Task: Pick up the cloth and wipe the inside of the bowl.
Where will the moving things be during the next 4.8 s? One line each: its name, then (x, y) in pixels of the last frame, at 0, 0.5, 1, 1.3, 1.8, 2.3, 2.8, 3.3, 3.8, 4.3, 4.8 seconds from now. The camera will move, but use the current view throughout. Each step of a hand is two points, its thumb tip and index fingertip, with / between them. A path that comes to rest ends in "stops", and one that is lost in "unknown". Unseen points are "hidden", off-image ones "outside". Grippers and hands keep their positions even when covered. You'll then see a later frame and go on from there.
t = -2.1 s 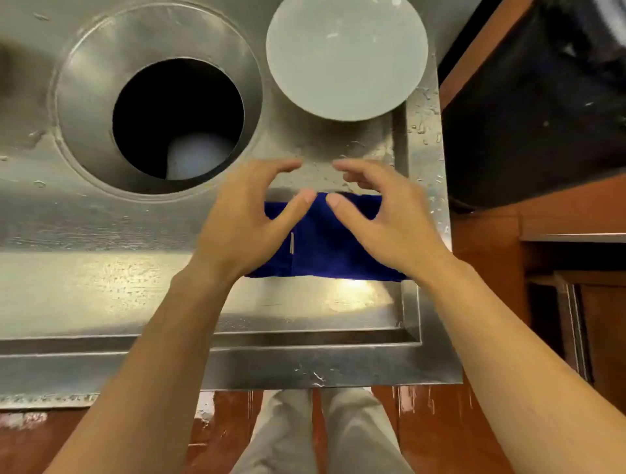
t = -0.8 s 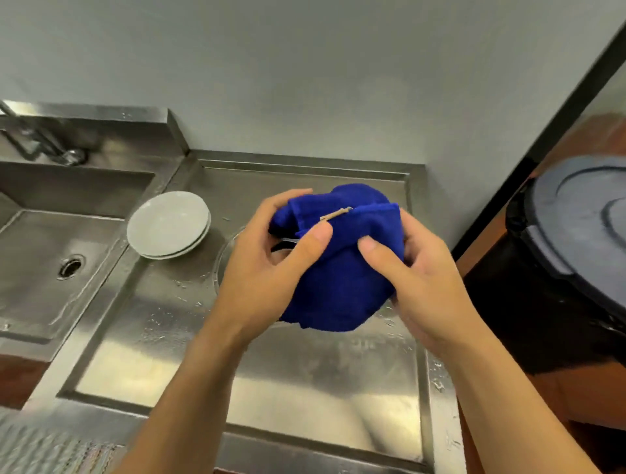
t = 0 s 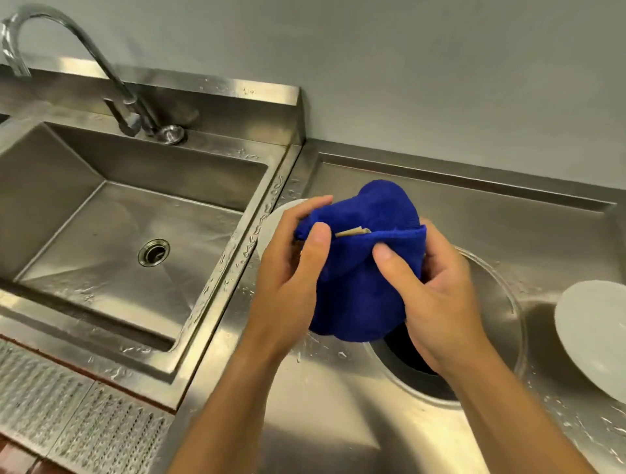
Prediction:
blue cloth: (364, 262) (308, 263) (320, 256) (329, 248) (406, 207) (404, 270) (453, 301) (488, 226) (521, 237) outside outside
white ceramic bowl: (278, 225) (278, 225) (306, 245) (296, 246) (323, 234) (420, 253) (450, 262) (491, 275) (560, 303) (590, 417) outside
left hand: (316, 221)/(332, 200) (271, 258)/(257, 250) (270, 251)/(262, 237) (261, 248)/(252, 229) (292, 264)/(289, 229) (357, 235)/(376, 228) (401, 241)/(396, 216) (448, 255)/(428, 222) (495, 276)/(495, 254) (494, 354)/(529, 355) (498, 419)/(514, 410)
right hand: (379, 242)/(378, 228) (322, 253)/(321, 250) (334, 246)/(333, 243) (344, 238)/(343, 231) (428, 196)/(434, 177) (380, 266)/(380, 277) (433, 297)/(439, 307) (471, 238)/(483, 246) (489, 240)/(487, 247) outside (586, 453)/outside

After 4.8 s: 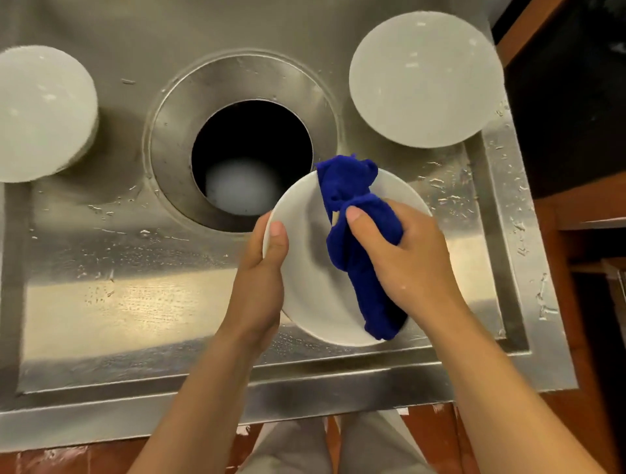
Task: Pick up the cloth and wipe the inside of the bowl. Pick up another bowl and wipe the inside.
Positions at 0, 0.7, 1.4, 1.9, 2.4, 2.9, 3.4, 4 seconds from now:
blue cloth: (360, 244) (362, 267) outside outside outside outside outside outside
white ceramic bowl: (348, 256) (361, 276) (318, 230) stops
white ceramic bowl: (35, 113) (35, 113) (35, 113) (35, 113) (51, 133) outside (21, 52) outside
left hand: (277, 217)/(296, 201) (295, 236)/(312, 220) outside outside (22, 158)/(12, 150) outside outside outside
right hand: (354, 208)/(356, 237) (352, 225)/(355, 253) outside outside outside outside outside outside

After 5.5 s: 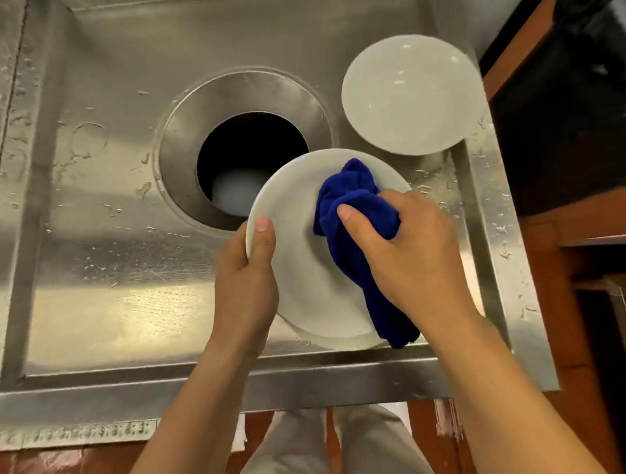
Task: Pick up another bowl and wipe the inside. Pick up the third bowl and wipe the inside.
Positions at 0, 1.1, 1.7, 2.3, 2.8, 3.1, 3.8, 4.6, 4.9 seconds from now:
blue cloth: (357, 239) (357, 259) (456, 83) (473, 52) (446, 80) (353, 78) (208, 5) (363, 132) (386, 245)
white ceramic bowl: (333, 244) (335, 271) (339, 284) stops
white ceramic bowl: (413, 95) (413, 95) (413, 95) (390, 106) (405, 63) outside outside (277, 121) (333, 246)
left hand: (261, 210)/(290, 204) (278, 241)/(273, 216) (337, 0)/(363, 26) (353, 91)/(337, 99) (361, 46)/(361, 60) outside outside (193, 123)/(220, 100) (255, 219)/(256, 204)
right hand: (340, 205)/(360, 230) (355, 219)/(364, 248) (489, 14)/(480, 23) (502, 5)/(500, 22) (450, 46)/(453, 47) (338, 47)/(350, 58) outside/(201, 4) (357, 43)/(358, 74) (374, 174)/(381, 198)

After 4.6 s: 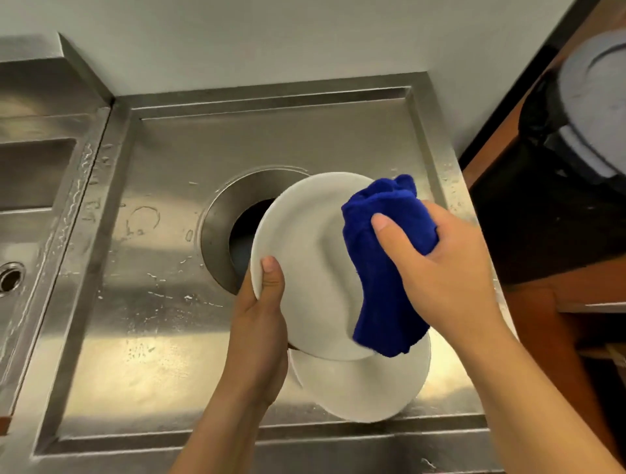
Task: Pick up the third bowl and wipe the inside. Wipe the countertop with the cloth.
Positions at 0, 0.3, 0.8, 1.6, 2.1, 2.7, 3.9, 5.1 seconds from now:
blue cloth: (383, 264) (399, 337) (387, 356) (383, 355) (377, 351) (175, 386) (131, 317) (155, 208)
white ceramic bowl: (333, 266) (354, 325) (359, 341) (362, 340) stops
left hand: (269, 252)/(286, 234) (296, 308)/(299, 297) (315, 322)/(323, 319) (307, 330)/(299, 302) (303, 324)/(285, 297) (96, 307)/(156, 301) (129, 297)/(122, 273) (149, 200)/(144, 179)
right hand: (378, 210)/(380, 228) (389, 282)/(395, 300) (376, 307)/(383, 326) (375, 309)/(379, 328) (373, 300)/(368, 303) (128, 320)/(157, 310) (137, 292)/(153, 270) (163, 202)/(165, 178)

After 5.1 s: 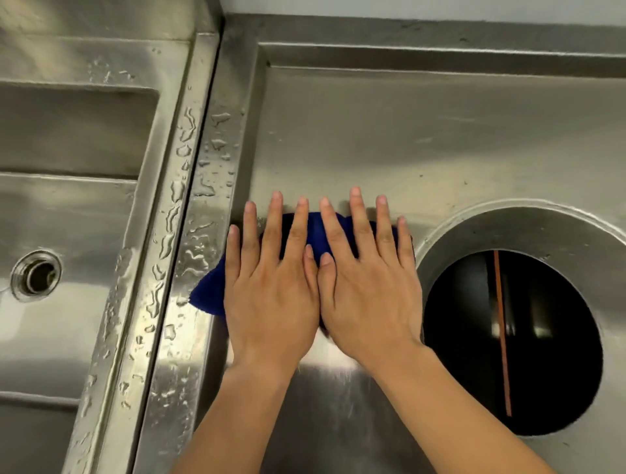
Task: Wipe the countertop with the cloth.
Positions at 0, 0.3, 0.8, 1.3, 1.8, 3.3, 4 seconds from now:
blue cloth: (313, 259) (321, 194) (334, 176) (505, 172) outside outside outside
left hand: (304, 243)/(294, 198) (314, 179)/(306, 145) (334, 157)/(327, 128) (522, 150)/(507, 123) outside outside outside
right hand: (331, 252)/(333, 200) (336, 183)/(335, 142) (356, 158)/(351, 118) (547, 154)/(535, 114) outside outside outside

